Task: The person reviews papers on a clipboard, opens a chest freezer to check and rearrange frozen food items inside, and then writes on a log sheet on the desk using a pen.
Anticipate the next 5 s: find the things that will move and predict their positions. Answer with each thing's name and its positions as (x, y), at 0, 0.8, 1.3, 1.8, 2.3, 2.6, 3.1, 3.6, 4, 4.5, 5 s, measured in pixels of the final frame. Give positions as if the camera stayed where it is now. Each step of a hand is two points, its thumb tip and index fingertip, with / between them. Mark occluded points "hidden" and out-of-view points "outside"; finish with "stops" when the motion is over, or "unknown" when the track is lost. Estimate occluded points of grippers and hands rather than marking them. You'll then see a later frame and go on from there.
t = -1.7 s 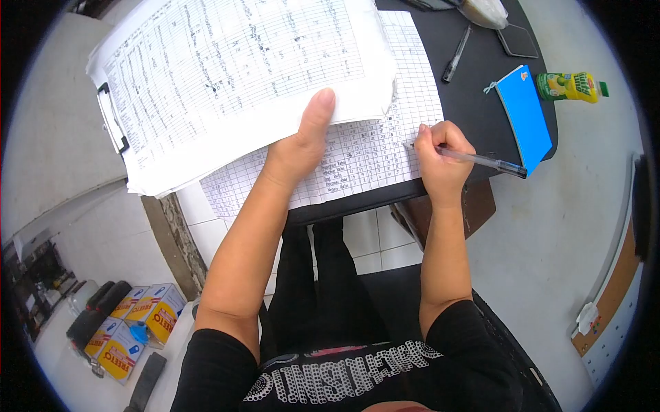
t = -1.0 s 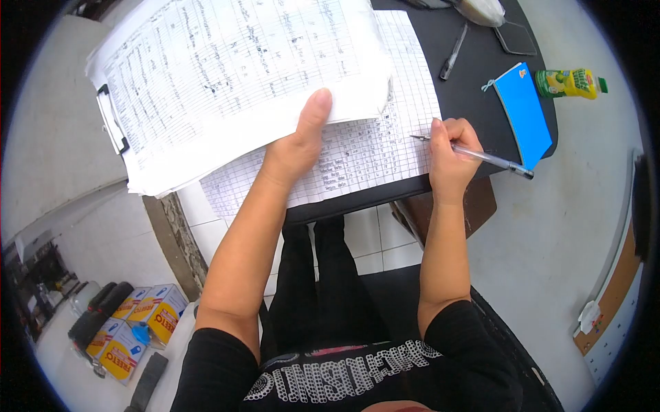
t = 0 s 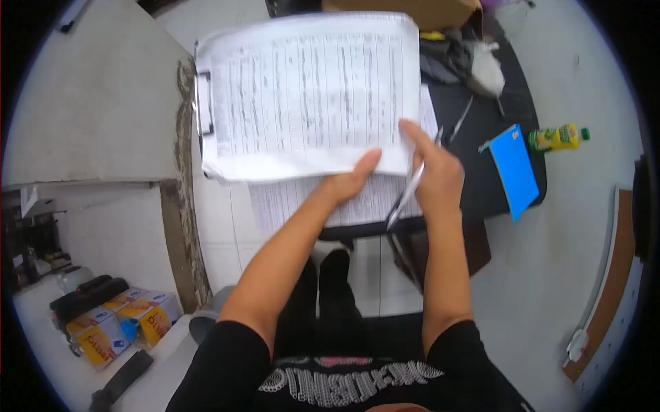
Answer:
clipboard with printed sheets: (307, 98) (296, 87) (197, 125) hidden hidden hidden hidden hidden hidden (133, 122) (136, 115)
clear ballpoint pen with black cap: (412, 183) (458, 383) outside outside outside outside outside outside outside outside outside
left hand: (378, 151)/(375, 143) (416, 216)/(421, 186) (365, 322)/(385, 274) unknown
right hand: (419, 151)/(411, 123) (480, 337)/(496, 326) unknown

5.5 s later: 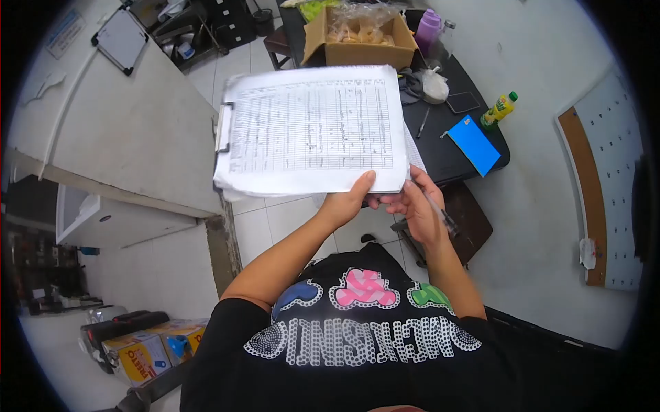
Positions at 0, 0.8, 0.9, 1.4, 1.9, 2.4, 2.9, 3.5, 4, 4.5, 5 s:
clipboard with printed sheets: (312, 130) (365, 116) (370, 110) stops
clear ballpoint pen with black cap: (435, 207) (421, 118) (406, 119) (234, 152) (94, 251) (59, 232) (112, 247) (328, 221) (403, 208) (399, 208) (380, 216)
left hand: (371, 171)/(379, 171) (317, 228)/(309, 217) (293, 269)/(285, 260) (257, 339)/(255, 339) (168, 324)/(168, 321) (118, 299)/(118, 297) (119, 263)/(120, 259) (209, 319)/(210, 316) (229, 296)/(228, 293) (241, 314)/(238, 310) (239, 307)/(237, 304)
right hand: (408, 178)/(398, 166) (416, 125)/(417, 118) (424, 122)/(431, 112) (204, 130)/(202, 138) (86, 248)/(90, 249) (57, 235)/(58, 233) (108, 246)/(112, 246) (337, 202)/(338, 193) (407, 195)/(403, 181) (404, 194)/(397, 180) (386, 199)/(378, 190)

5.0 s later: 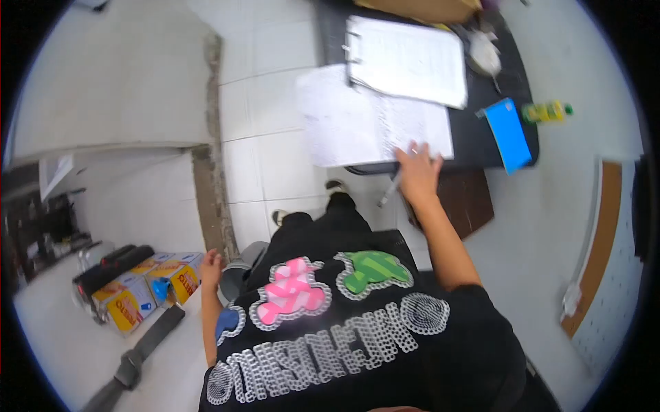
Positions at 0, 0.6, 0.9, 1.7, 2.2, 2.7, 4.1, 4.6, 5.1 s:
clear ballpoint pen with black cap: (395, 182) (149, 207) (85, 221) (55, 165) (63, 161) (67, 161) (69, 156) stops
left hand: (220, 256)/(218, 251) (176, 280)/(175, 276) (124, 260)/(122, 256) (44, 189)/(41, 184) (66, 161)/(71, 157) (69, 162)/(72, 160) (70, 159)/(72, 158) (67, 159)/(69, 159) (59, 157)/(62, 157)
right hand: (406, 165)/(400, 151) (141, 202)/(145, 198) (81, 220)/(83, 216) (56, 158)/(53, 156) (65, 148)/(65, 142) (68, 148)/(69, 141) stops

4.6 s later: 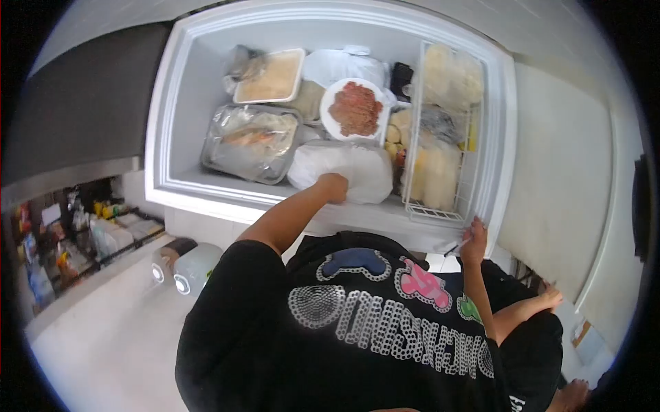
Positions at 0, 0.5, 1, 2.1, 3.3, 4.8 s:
large filled white plastic bag: (341, 171) (344, 169) (353, 170) (261, 358) (246, 397) (229, 388)
left hand: (342, 196)/(339, 193) (348, 197)/(337, 190) (362, 184)/(342, 180) (215, 387)/(222, 391) outside (292, 193)/(289, 183)
right hand: (470, 232)/(474, 217) (471, 232)/(474, 220) (472, 231)/(476, 220) (455, 178)/(457, 162) (388, 172)/(378, 155) (463, 224)/(465, 211)

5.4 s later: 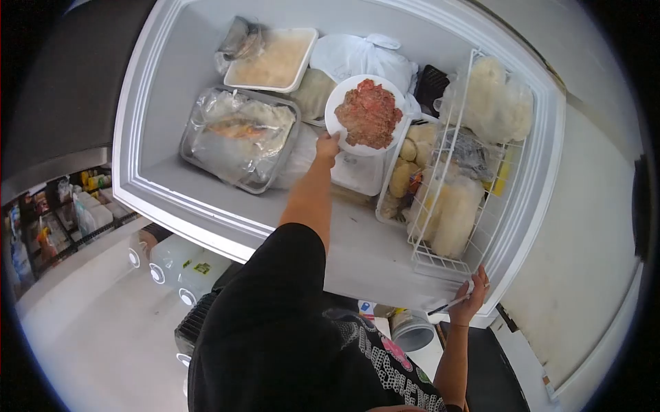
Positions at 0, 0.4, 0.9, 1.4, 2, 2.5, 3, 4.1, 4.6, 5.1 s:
clear ballpoint pen with black cap: (454, 302) (455, 300) (455, 299) (455, 298) (454, 298) (449, 297) (454, 303) hidden hidden (392, 154)
white plate of minced meat: (367, 114) (367, 115) (345, 115) (226, 113) (222, 124) stops
white wire basket of bagged frozen food: (469, 162) (469, 162) (469, 162) (469, 162) (469, 162) (469, 162) (474, 170) (469, 161) (386, 119) (354, 111)
left hand: (339, 133)/(338, 131) (338, 124)/(337, 121) (305, 110)/(308, 109) (213, 144)/(223, 138) (220, 146)/(229, 146) (422, 176)/(422, 179) (437, 171)/(438, 187) (424, 170)/(422, 188) (323, 135)/(325, 156) (288, 123)/(289, 141)
right hand: (469, 283)/(473, 276) (466, 280)/(472, 273) (467, 283)/(471, 271) (467, 285)/(473, 269) (465, 284)/(475, 267) (468, 285)/(480, 276) (473, 288)/(483, 281) (512, 203)/(505, 203) (439, 158)/(428, 166) (391, 150)/(391, 152)

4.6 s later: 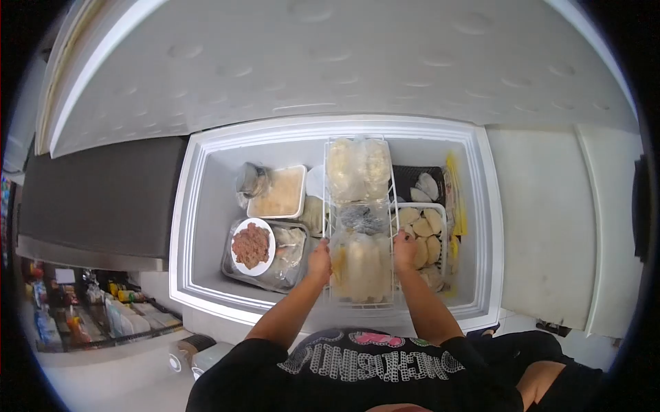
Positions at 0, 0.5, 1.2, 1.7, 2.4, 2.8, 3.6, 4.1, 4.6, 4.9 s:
clear ballpoint pen with black cap: hidden (371, 239) (436, 286) (482, 320) (487, 291) hidden hidden hidden (485, 218) (483, 184)
white wire basket of bagged frozen food: (360, 218) (340, 219) stops
left hand: (323, 239)/(328, 251) (301, 237)/(304, 248) (302, 244)/(306, 248) (301, 249)/(294, 241) (397, 323)/(400, 314) (396, 325)/(395, 318) (397, 326)/(396, 318) (397, 323)/(395, 316) (397, 318)/(397, 313) (404, 311)/(407, 304)
right hand: (401, 229)/(397, 238) (369, 237)/(371, 238) (431, 277)/(433, 271) (493, 306)/(494, 301) (497, 273)/(501, 261) (486, 273)/(491, 259) (488, 273)/(491, 260) (487, 272)/(493, 256) (491, 210)/(497, 198) (489, 179)/(495, 168)

